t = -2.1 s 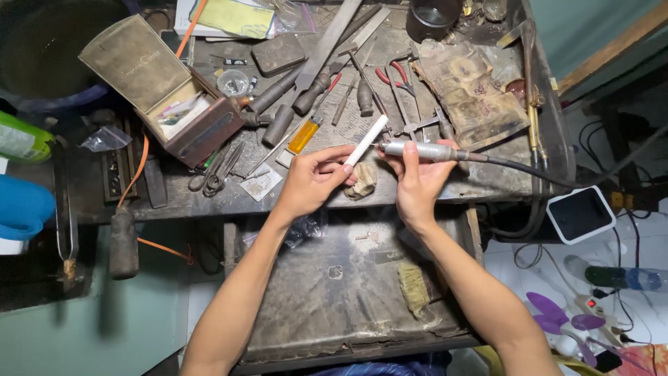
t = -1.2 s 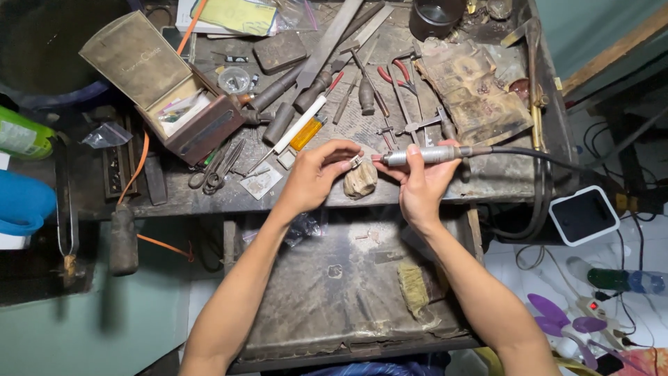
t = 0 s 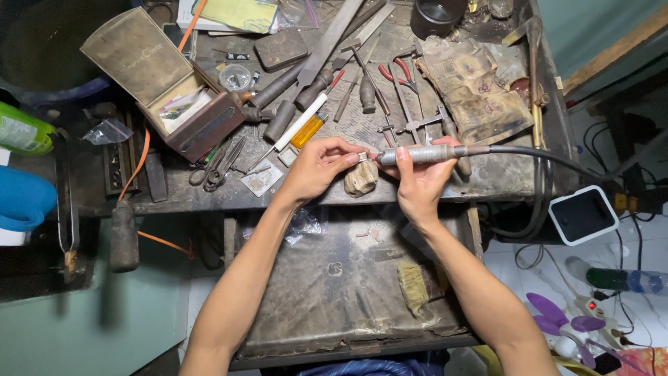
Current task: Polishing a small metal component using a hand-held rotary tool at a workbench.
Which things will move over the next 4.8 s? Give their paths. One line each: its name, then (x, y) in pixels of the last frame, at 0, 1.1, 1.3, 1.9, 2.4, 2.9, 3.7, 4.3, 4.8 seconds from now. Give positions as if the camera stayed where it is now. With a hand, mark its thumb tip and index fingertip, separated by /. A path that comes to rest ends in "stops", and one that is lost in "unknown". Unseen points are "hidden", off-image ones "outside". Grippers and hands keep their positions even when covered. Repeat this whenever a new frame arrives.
right hand: (400, 146)/(433, 141) (394, 149)/(428, 143) (396, 149)/(427, 143) (398, 149)/(429, 140) (395, 149)/(427, 139) (390, 150)/(424, 139) (387, 152)/(421, 142) (387, 151)/(417, 144) (385, 152)/(417, 146)

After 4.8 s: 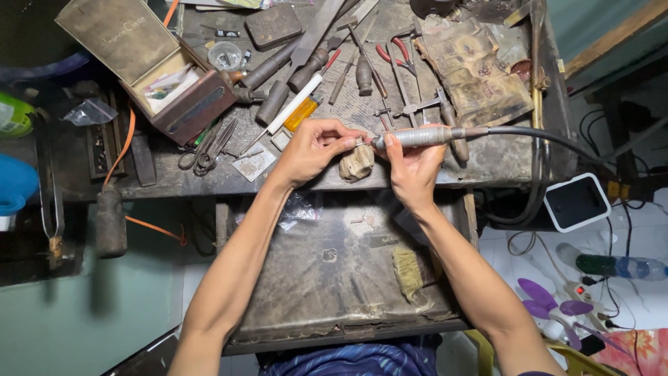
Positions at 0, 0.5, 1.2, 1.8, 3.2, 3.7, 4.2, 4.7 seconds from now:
right hand: (381, 136)/(414, 130) (386, 137)/(417, 130) (387, 138)/(413, 132) (388, 138)/(413, 132) (386, 145)/(403, 144) (385, 145)/(400, 145) (379, 140)/(400, 137) (389, 140)/(420, 137)

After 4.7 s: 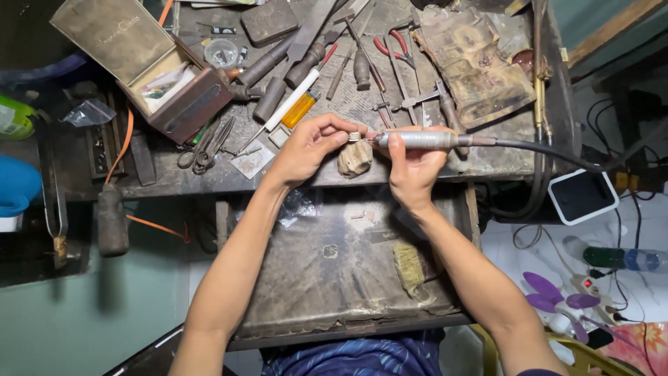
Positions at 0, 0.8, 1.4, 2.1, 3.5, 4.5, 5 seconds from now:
silver rotary tool handpiece: (417, 140) (419, 137) (419, 135) (422, 134) (414, 122) stops
left hand: (350, 134)/(360, 124) (343, 125)/(355, 113) (336, 117)/(350, 112) (349, 130)/(355, 111) (345, 135)/(353, 123) (350, 137)/(352, 128) (351, 137)/(352, 130)
right hand: (386, 134)/(417, 130) (392, 133)/(419, 129) (396, 128)/(427, 122) (404, 126)/(438, 118) (434, 91)/(406, 117) (401, 97)/(399, 121) (394, 96)/(395, 120)

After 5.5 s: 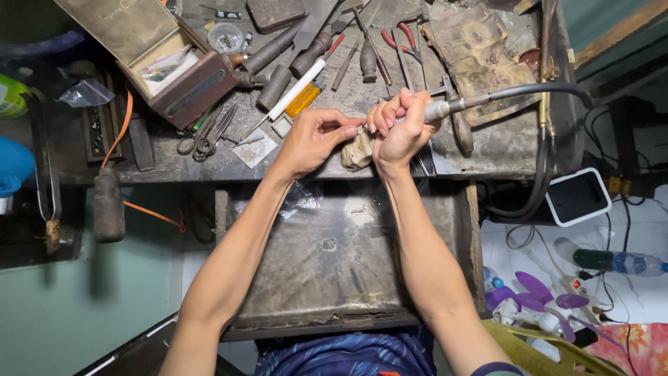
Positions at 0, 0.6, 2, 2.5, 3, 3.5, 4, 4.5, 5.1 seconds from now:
right hand: (403, 90)/(402, 115) (403, 90)/(402, 114) (413, 97)/(410, 119) (416, 98)/(413, 120) (416, 99)/(413, 119) (416, 99)/(413, 120) (408, 96)/(408, 118) stops

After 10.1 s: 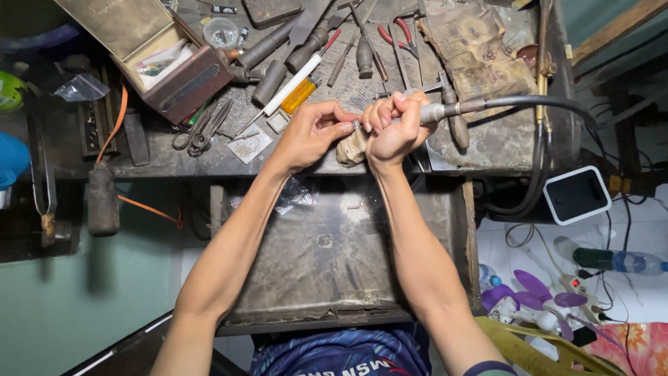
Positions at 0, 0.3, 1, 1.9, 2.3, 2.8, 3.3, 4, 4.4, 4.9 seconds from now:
silver rotary tool handpiece: (413, 115) (413, 115) (414, 115) (416, 120) (448, 119) (473, 100) (470, 87) (424, 121) (421, 124) (420, 129)
small silver ring: (356, 124) (356, 124) (356, 125) (356, 124) (355, 124) (349, 116) (344, 115) (355, 123) stops
left hand: (355, 127)/(354, 119) (355, 127)/(354, 120) (356, 127)/(355, 120) (355, 125)/(356, 118) (352, 124)/(359, 109) (342, 114)/(350, 89) (334, 109)/(346, 97) (346, 123)/(360, 101) (348, 125)/(361, 110) (351, 126)/(362, 112)
right hand: (396, 92)/(398, 116) (396, 91)/(400, 115) (396, 92)/(400, 116) (405, 94)/(403, 117) (454, 90)/(441, 113) (479, 77)/(482, 86) (482, 71)/(497, 72) (418, 114)/(438, 104) (408, 124)/(420, 109) (401, 126)/(420, 117)

